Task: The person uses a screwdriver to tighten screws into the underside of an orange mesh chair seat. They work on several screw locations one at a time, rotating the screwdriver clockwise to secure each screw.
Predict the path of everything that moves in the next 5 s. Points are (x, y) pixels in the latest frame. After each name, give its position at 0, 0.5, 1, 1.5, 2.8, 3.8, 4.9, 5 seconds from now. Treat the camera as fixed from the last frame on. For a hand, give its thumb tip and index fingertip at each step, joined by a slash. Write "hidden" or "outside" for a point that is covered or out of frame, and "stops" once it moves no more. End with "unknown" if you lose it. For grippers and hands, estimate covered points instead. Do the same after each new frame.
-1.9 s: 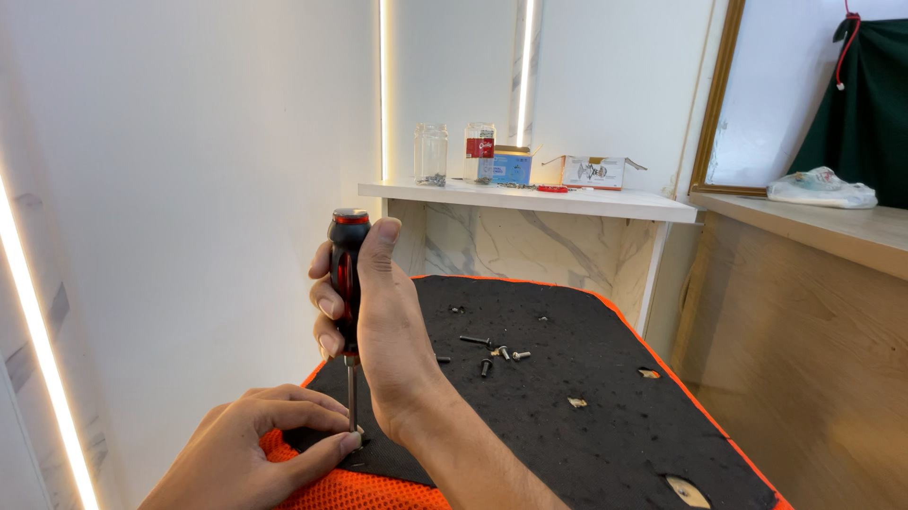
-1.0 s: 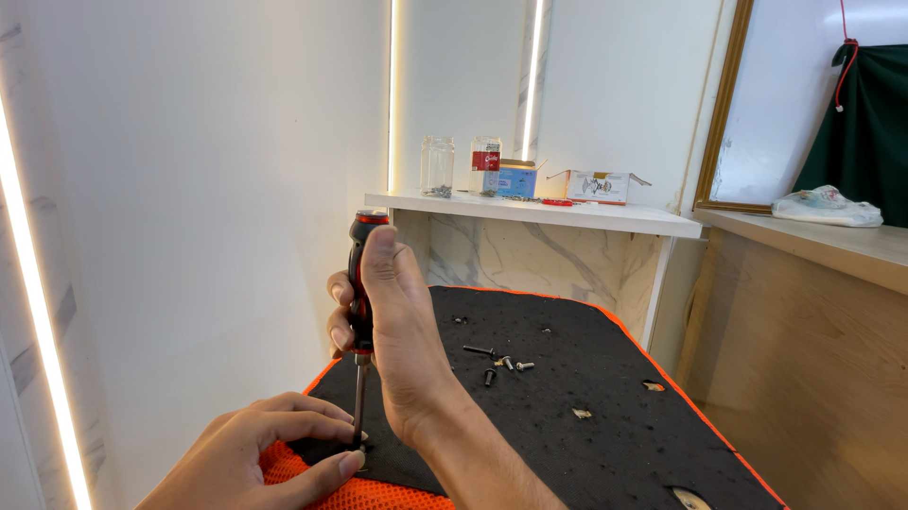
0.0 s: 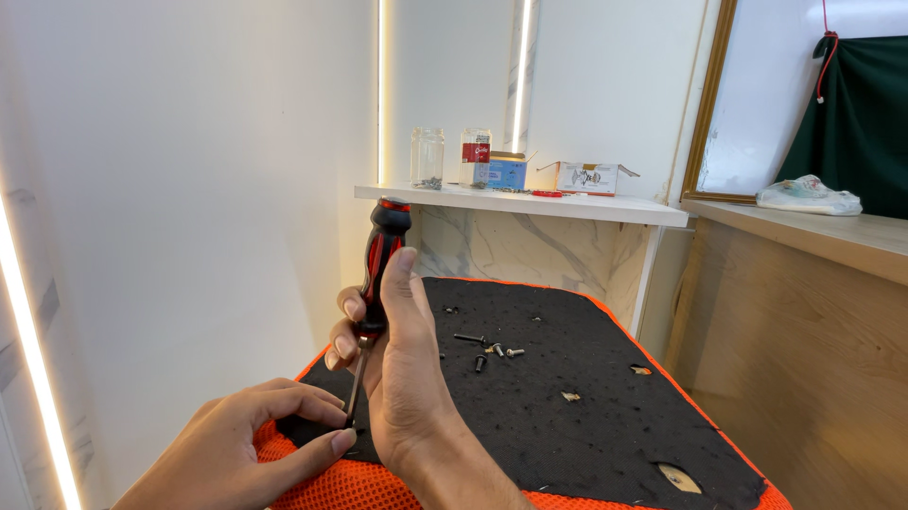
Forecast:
red and black screwdriver: (376, 293) (403, 295) (415, 299) stops
left hand: (339, 442)/(337, 427) (338, 443)/(337, 426) (340, 443)/(336, 424) (339, 441)/(335, 423) (342, 442)/(341, 422) (355, 486)/(344, 399) (367, 477)/(345, 426) (366, 477)/(345, 421)
right hand: (417, 253)/(362, 274) (460, 256)/(386, 285) (473, 261)/(402, 293) (479, 261)/(407, 288) (471, 256)/(394, 283) (474, 251)/(413, 290) (472, 253)/(407, 283) (471, 247)/(396, 283)

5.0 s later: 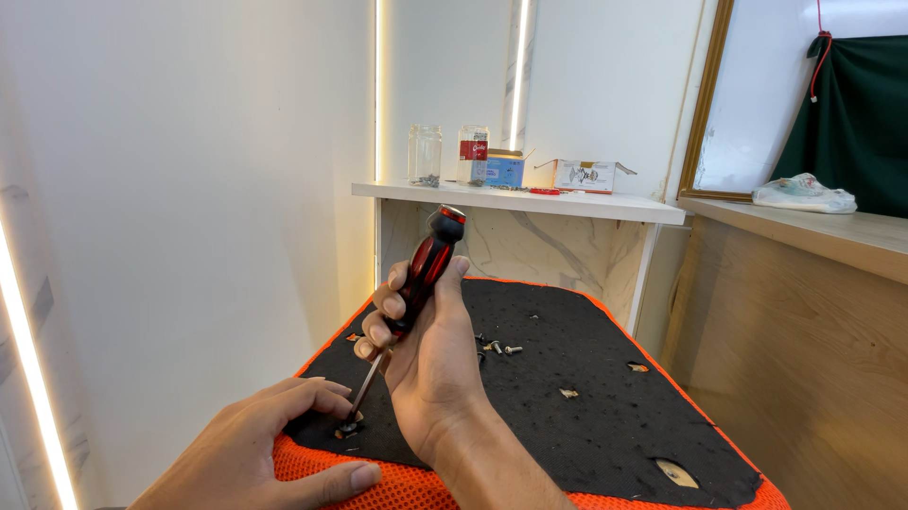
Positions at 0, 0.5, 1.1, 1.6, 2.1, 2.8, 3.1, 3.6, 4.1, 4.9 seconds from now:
red and black screwdriver: (411, 295) (408, 292) (413, 294) (390, 288) (371, 287) (391, 291) (405, 295) stops
left hand: (364, 476)/(342, 420) (359, 469)/(335, 423) (361, 461)/(331, 420) (341, 428)/(338, 418) stops
right hand: (470, 245)/(394, 281) (467, 246)/(401, 285) (482, 244)/(401, 281) (421, 225)/(387, 254) (384, 244)/(392, 200) (402, 242)/(413, 189) (473, 205)/(412, 246) (479, 208)/(415, 259) (494, 214)/(400, 262) (501, 224)/(417, 275)

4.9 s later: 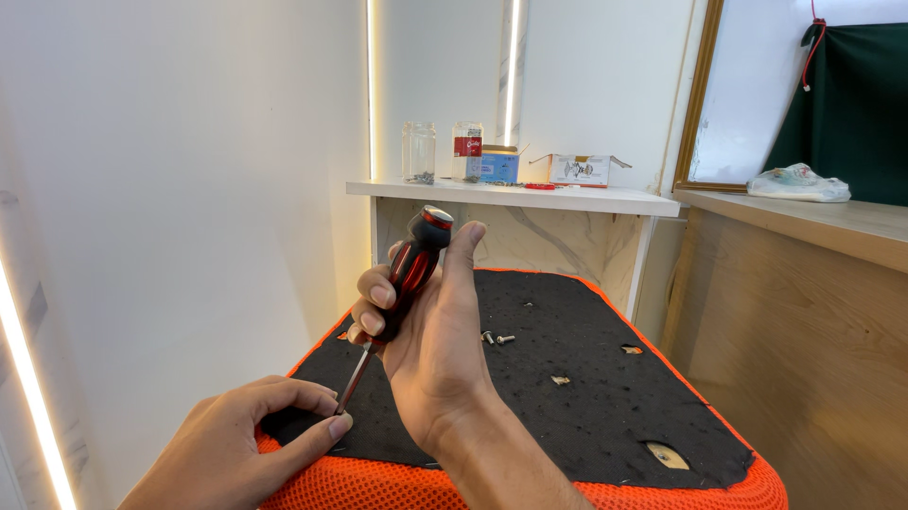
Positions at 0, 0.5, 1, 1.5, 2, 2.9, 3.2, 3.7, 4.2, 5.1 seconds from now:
red and black screwdriver: (399, 295) (396, 292) (407, 295) (412, 298) stops
right hand: (489, 219)/(407, 272) (474, 229)/(398, 265) (489, 225)/(396, 264) (492, 232)/(418, 268) (489, 224)/(400, 267) (484, 231)/(414, 260) (489, 235)/(417, 263) (496, 225)/(406, 265) (497, 233)/(417, 272) (501, 233)/(414, 264)

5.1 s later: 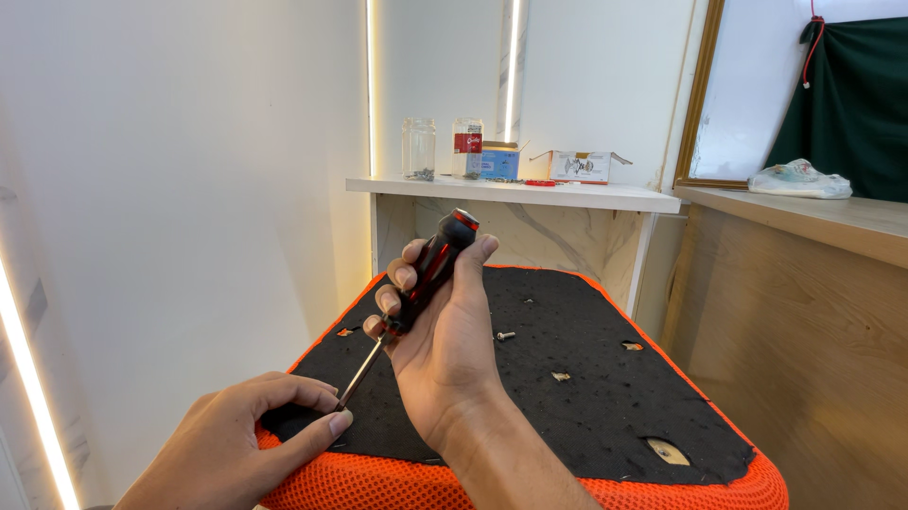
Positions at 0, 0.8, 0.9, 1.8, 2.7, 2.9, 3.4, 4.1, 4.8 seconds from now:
left hand: (335, 422)/(328, 415) (336, 424)/(326, 414) (336, 421)/(324, 414) (333, 426)/(324, 415) (322, 430)/(338, 411) (325, 429)/(334, 412) (331, 421)/(307, 427) (326, 429)/(330, 409) (329, 426)/(335, 407)
right hand: (500, 229)/(413, 260) (492, 229)/(411, 254) (491, 229)/(419, 259) (497, 225)/(409, 254) (482, 233)/(421, 262) (488, 223)/(406, 251) (478, 224)/(407, 254) (490, 225)/(417, 268) (491, 226)/(407, 261)

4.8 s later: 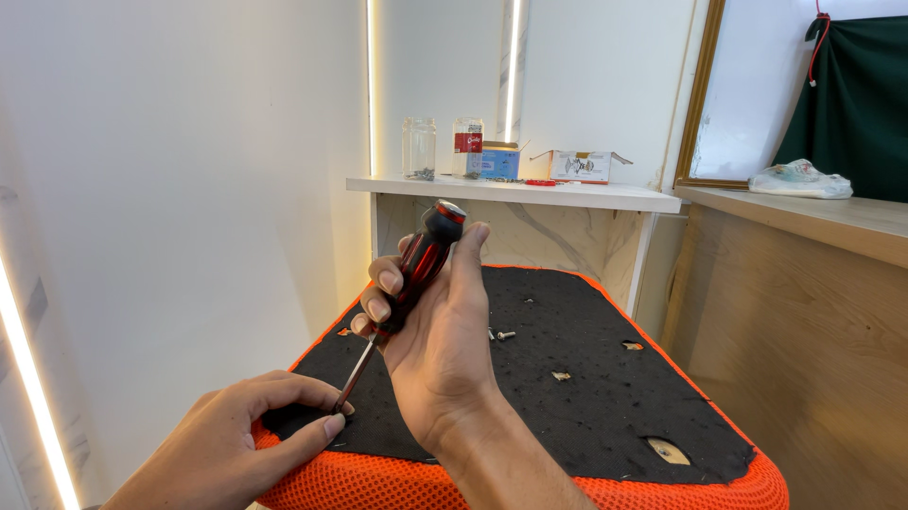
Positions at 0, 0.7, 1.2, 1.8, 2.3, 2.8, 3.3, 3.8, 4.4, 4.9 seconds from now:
left hand: (330, 424)/(335, 406) (330, 426)/(332, 406) (332, 423)/(325, 412) (330, 425)/(315, 427) (329, 428)/(332, 405) (329, 427)/(323, 415) (334, 424)/(321, 425) (330, 428)/(337, 404) (333, 424)/(335, 411) (339, 420)/(321, 422)
right hand: (492, 224)/(408, 260) (488, 217)/(397, 257) (481, 214)/(407, 262) (493, 222)/(402, 268) (486, 221)/(410, 265) (485, 213)/(394, 250) (483, 219)/(402, 253) (468, 211)/(401, 245) (484, 219)/(402, 257) (472, 220)/(404, 251)

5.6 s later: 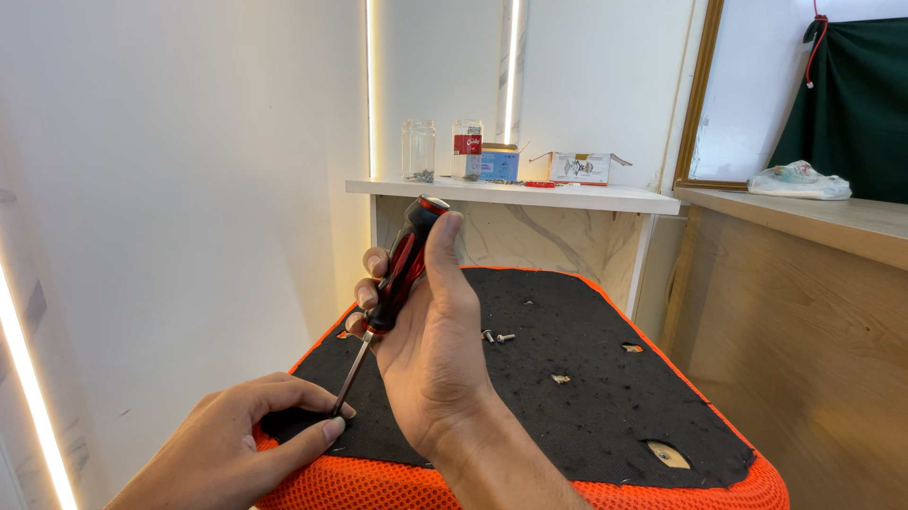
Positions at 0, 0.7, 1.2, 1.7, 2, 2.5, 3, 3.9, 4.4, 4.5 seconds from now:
left hand: (331, 430)/(332, 416) (346, 419)/(322, 427) (338, 425)/(320, 425) (334, 425)/(332, 416) (343, 419)/(327, 430) (334, 424)/(333, 411) (331, 428)/(344, 414) (346, 422)/(314, 432) (326, 430)/(338, 415) (329, 427)/(337, 414)

